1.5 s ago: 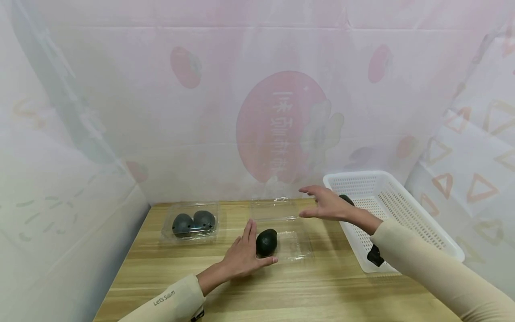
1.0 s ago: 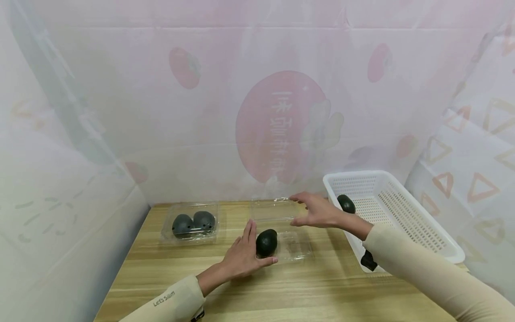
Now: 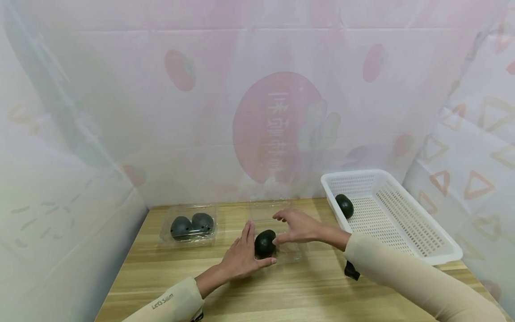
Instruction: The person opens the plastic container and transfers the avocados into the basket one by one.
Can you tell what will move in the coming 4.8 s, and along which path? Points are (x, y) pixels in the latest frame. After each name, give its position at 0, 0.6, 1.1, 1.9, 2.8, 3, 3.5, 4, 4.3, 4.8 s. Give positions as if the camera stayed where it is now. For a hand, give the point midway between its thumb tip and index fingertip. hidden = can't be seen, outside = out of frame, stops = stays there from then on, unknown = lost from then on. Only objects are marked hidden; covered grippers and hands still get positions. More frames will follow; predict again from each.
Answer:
dark green avocado: (266, 243) (266, 243) (265, 243) (264, 244) (265, 242) (266, 239) (269, 235) (272, 232) (274, 229) (278, 223)
right hand: (267, 229) (259, 235) (256, 238) (251, 244) (253, 244) (255, 241) (257, 237) (260, 233) (261, 230) (265, 223)

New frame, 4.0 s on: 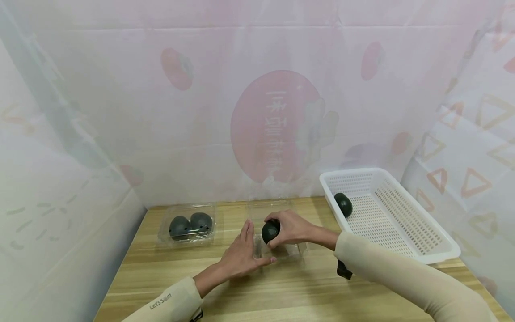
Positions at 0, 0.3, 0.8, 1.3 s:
dark green avocado: (271, 232) (273, 229) (277, 223) (286, 212)
left hand: (256, 238) (257, 238) (257, 234) (264, 223)
right hand: (259, 233) (260, 229) (264, 223) (273, 212)

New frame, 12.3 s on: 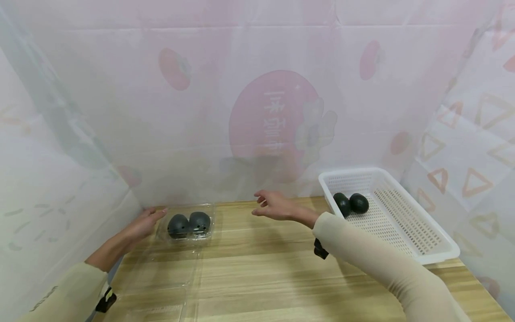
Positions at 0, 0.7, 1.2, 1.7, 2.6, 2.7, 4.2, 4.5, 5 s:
clear plastic container with two avocados: (188, 224) (188, 224) (189, 223) (189, 224) (197, 217) (200, 216) (249, 219) (257, 225) (263, 228)
left hand: (155, 206) (156, 210) (159, 216) (157, 219) (167, 215) (171, 215) (220, 223) (227, 227) (233, 231)
right hand: (246, 203) (221, 212) (211, 213) (205, 216) (215, 209) (219, 208) (269, 211) (277, 216) (283, 222)

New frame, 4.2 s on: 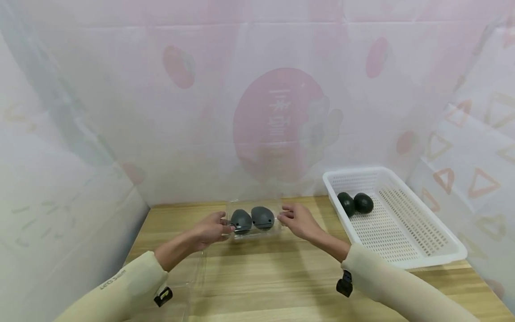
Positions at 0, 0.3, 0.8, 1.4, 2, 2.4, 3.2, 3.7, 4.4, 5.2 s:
clear plastic container with two avocados: (253, 218) (260, 224) (266, 227) (269, 230) stops
left hand: (224, 222) (231, 226) (236, 230) (239, 233) (243, 219) (258, 220) (285, 243) (289, 248) (289, 248) (291, 242)
right hand: (273, 210) (280, 216) (286, 221) (289, 226) (291, 228) (292, 239) (291, 251) stops

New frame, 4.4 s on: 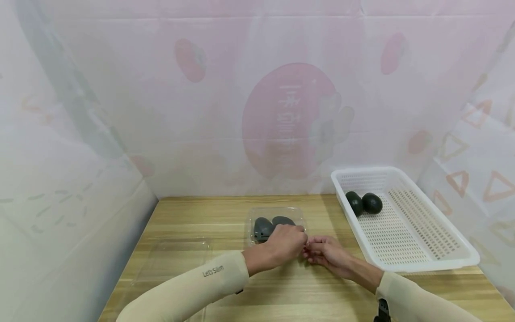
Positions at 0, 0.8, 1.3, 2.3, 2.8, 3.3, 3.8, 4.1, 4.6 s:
left hand: (295, 245) (297, 239) (299, 239) (248, 218) (234, 236) (238, 244) (242, 246) stops
right hand: (297, 246) (298, 246) (297, 247) (301, 227) (277, 229) (256, 236) (248, 241) stops

